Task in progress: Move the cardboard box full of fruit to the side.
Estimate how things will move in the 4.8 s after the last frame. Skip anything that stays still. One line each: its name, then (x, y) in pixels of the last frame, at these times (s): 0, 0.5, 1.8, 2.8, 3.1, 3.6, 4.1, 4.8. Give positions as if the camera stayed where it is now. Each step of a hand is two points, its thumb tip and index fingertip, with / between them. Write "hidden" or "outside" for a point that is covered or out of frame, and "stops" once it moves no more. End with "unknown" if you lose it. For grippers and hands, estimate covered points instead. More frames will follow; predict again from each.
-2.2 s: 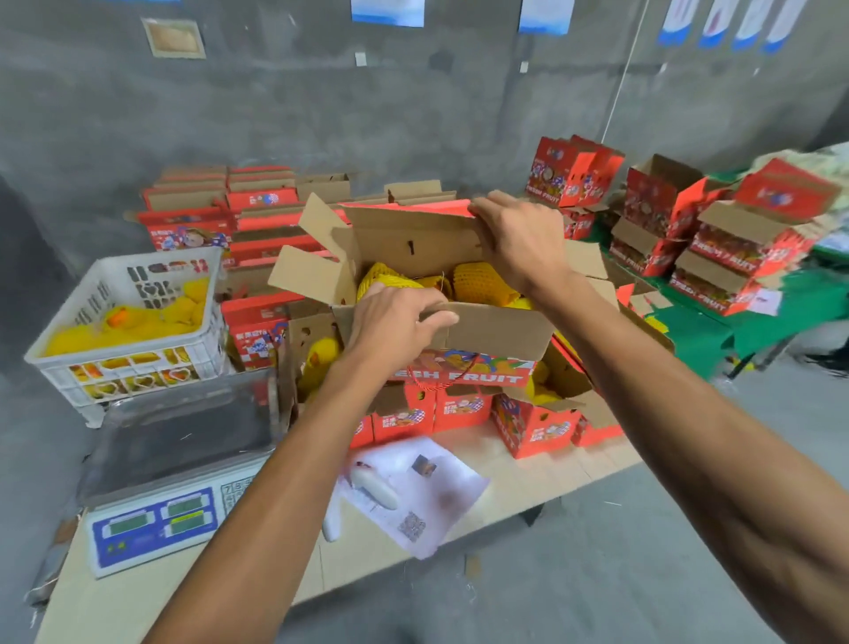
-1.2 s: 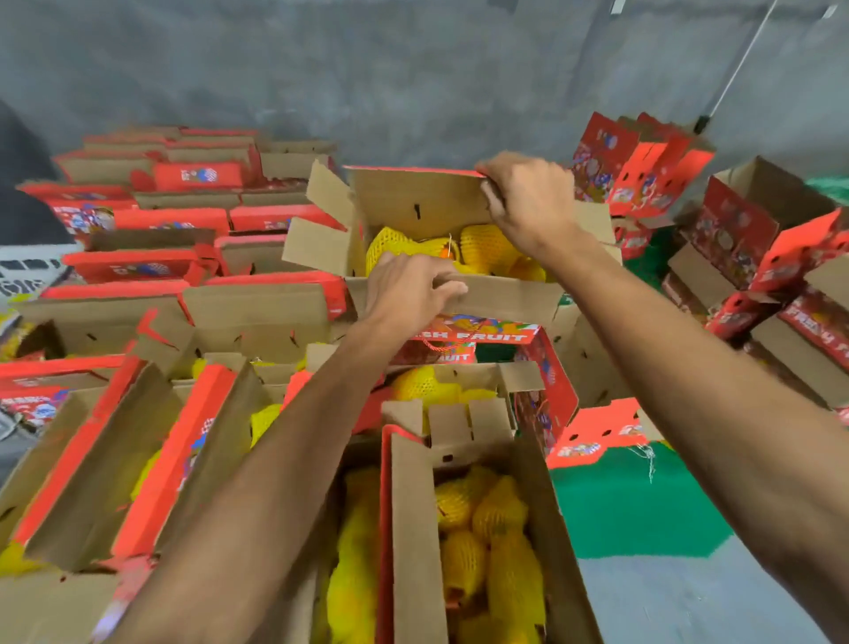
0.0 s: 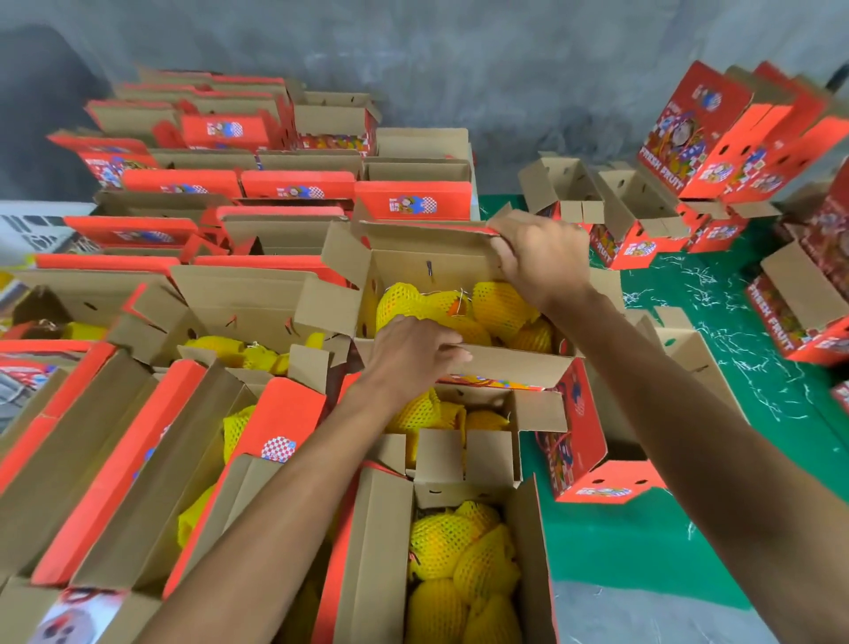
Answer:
red fruit box with brown end flaps: (458, 323) (439, 331) (438, 327) (437, 351) (438, 335) stops
left hand: (471, 343)/(456, 344) (447, 348)/(430, 359) (371, 347)/(377, 349) (414, 350)/(414, 344) (330, 363)/(336, 350) (66, 352)/(76, 339) outside outside
right hand: (497, 232)/(498, 231) (453, 269)/(458, 278) (455, 247)/(462, 255) (440, 299)/(441, 301) (379, 316)/(377, 304) (112, 347)/(120, 330) outside outside

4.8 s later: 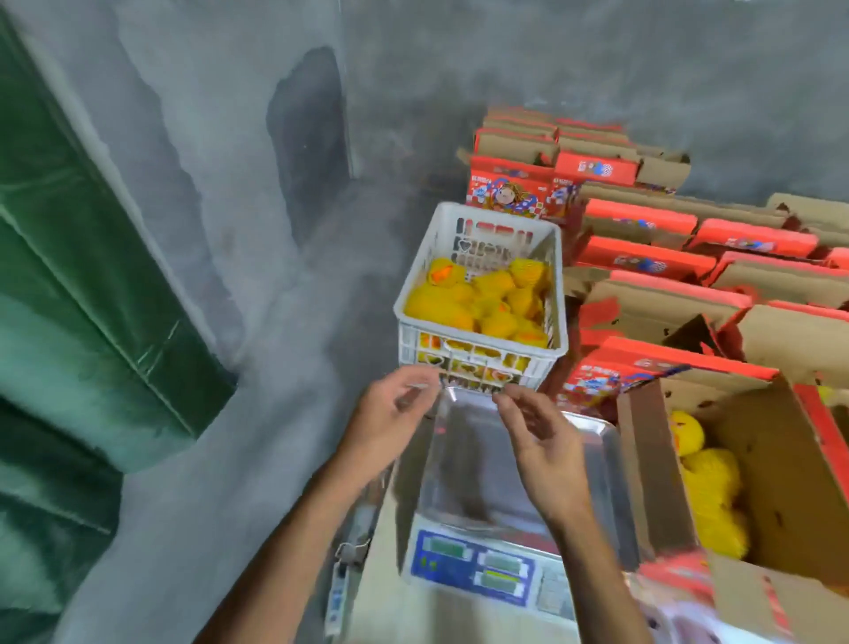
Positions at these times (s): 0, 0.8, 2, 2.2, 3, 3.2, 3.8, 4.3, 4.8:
red fruit box with red end flaps: (643, 274) (643, 274) (643, 274) (643, 274) (643, 274) (643, 274) (643, 274) (623, 263) (622, 218)
left hand: (432, 393)/(440, 382) (250, 308)/(256, 301) (515, 173)/(522, 177) (545, 178)/(551, 183) (599, 191)/(604, 190) (605, 189)/(610, 190) (607, 221)/(624, 222) (618, 225)/(624, 228) (633, 171)/(640, 176)
right hand: (498, 405)/(498, 398) (339, 337)/(346, 330) (522, 208)/(532, 214) (546, 201)/(557, 210) (595, 202)/(610, 212) (583, 203)/(600, 227) (658, 247)/(687, 251) (621, 244)/(636, 252) (641, 200)/(638, 202)

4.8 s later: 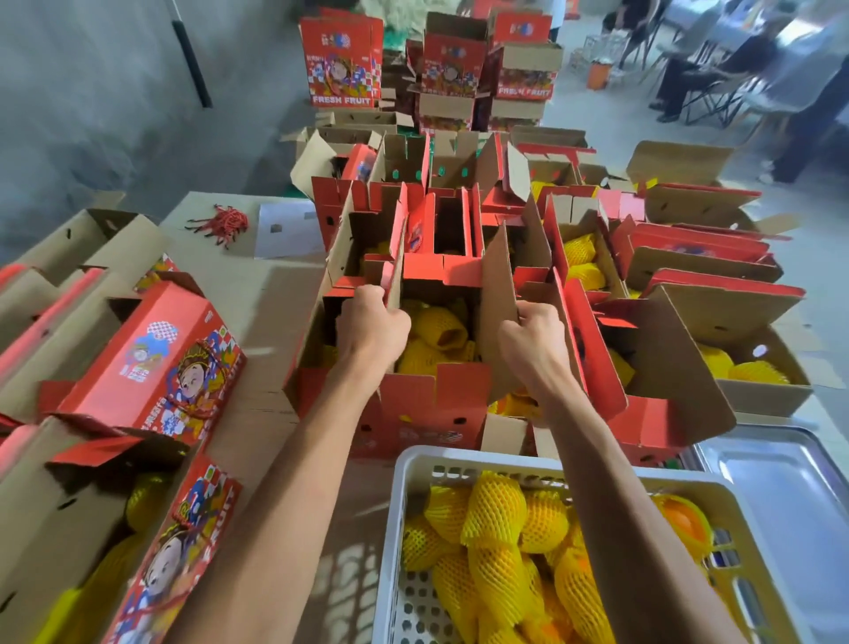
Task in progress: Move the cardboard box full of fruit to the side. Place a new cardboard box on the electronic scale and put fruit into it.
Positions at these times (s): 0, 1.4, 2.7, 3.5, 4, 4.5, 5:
red fruit box with red end flaps: (438, 352) outside outside outside stops
left hand: (389, 314)/(388, 307) outside outside outside outside outside outside
right hand: (510, 327)/(493, 330) outside outside outside outside outside outside

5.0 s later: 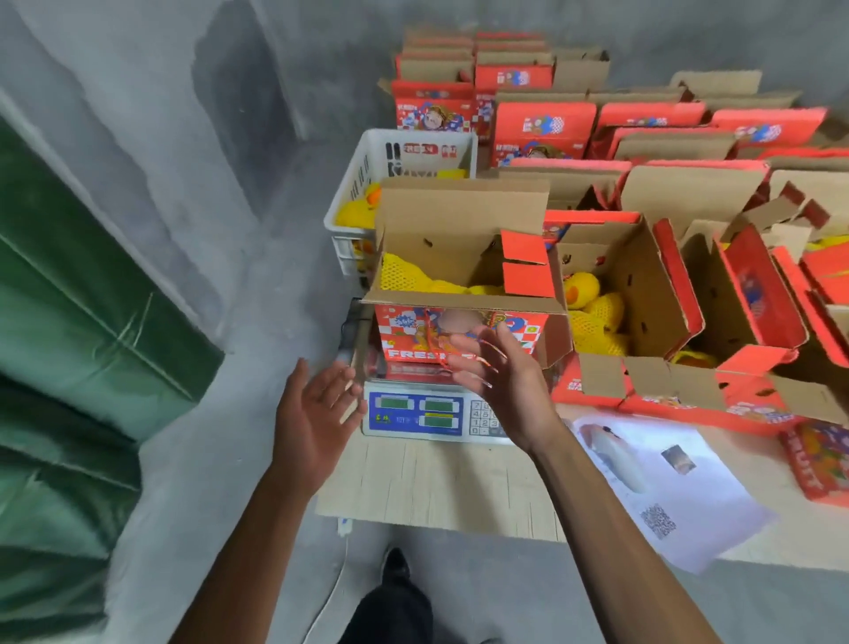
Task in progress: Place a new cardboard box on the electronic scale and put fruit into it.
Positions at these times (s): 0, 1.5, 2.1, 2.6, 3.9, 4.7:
orange fruit in yellow foam net: hidden (371, 217) (352, 144) (429, 213) (437, 274) (428, 248)
left hand: (310, 364)/(348, 367) (374, 227)/(361, 215) (359, 116)/(367, 134) (421, 186)/(426, 210) (354, 217)/(357, 216) (359, 220)/(362, 217)
right hand: (499, 323)/(469, 328) (390, 153)/(389, 162) (354, 130)/(363, 118) (412, 234)/(428, 195) (445, 272)/(443, 263) (431, 274)/(439, 239)

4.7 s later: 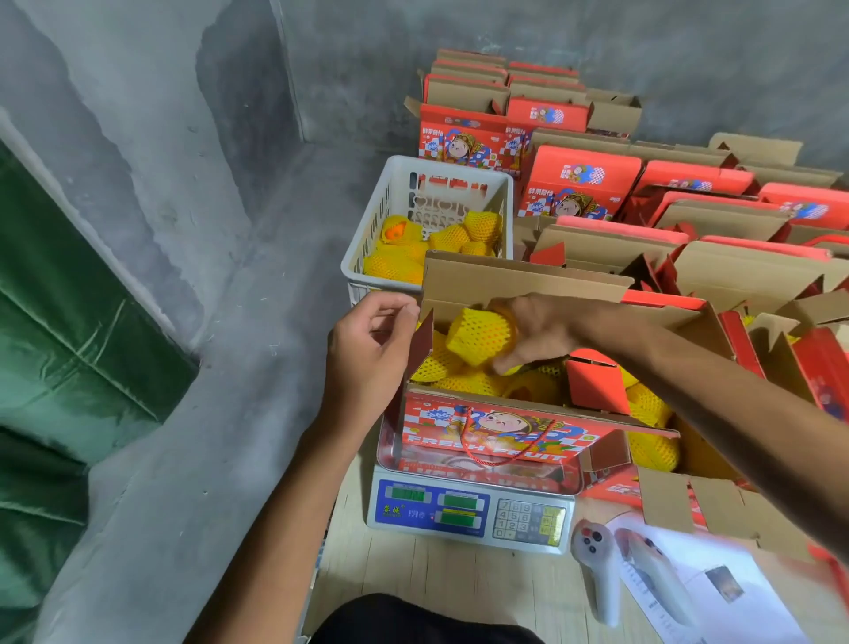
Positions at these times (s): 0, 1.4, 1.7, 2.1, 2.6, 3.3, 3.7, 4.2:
orange fruit in yellow foam net: hidden hidden (441, 260) (442, 254) (455, 202) (529, 286) (512, 325) (491, 362)
left hand: (408, 310)/(410, 302) (432, 265)/(412, 225) (431, 281)/(408, 255) (435, 252)/(405, 236) (437, 203)/(424, 197) (498, 261)/(517, 246) (486, 305)/(497, 287) (488, 301)/(468, 296)
right hand: (487, 376)/(488, 320) (462, 273)/(468, 262) (441, 257)/(449, 243) (435, 263)/(433, 258) (456, 228)/(460, 180) (518, 297)/(518, 249) (501, 367)/(494, 295) (496, 378)/(481, 332)

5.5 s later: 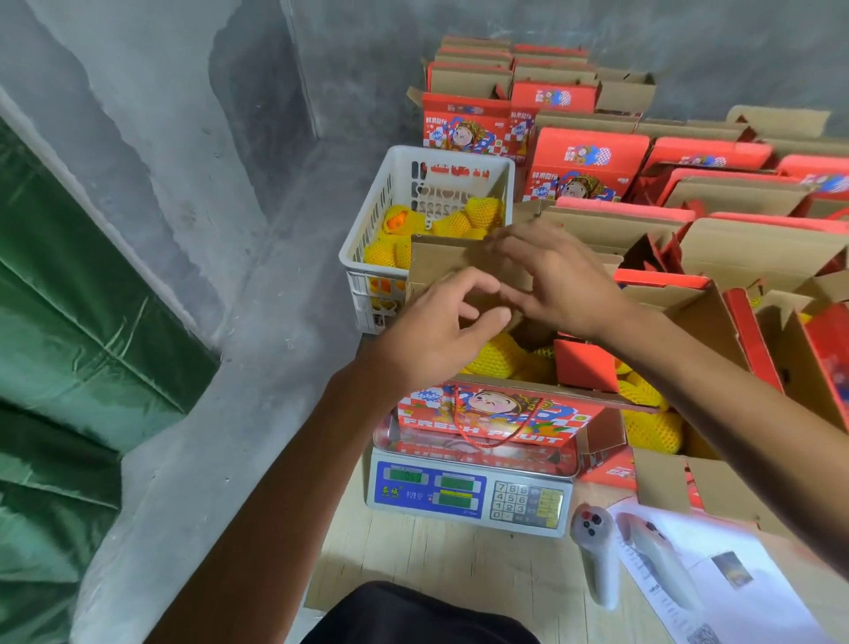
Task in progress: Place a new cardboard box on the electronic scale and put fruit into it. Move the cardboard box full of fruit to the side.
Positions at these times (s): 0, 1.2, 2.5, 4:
red fruit box with red end flaps: (501, 361) (457, 334) (294, 165) (527, 106)
left hand: (506, 308)/(501, 290) (402, 354)/(400, 348) (208, 115)/(198, 111) (529, 12)/(542, 8)
right hand: (499, 287)/(495, 257) (436, 235)/(435, 236) (239, 63)/(249, 76) outside

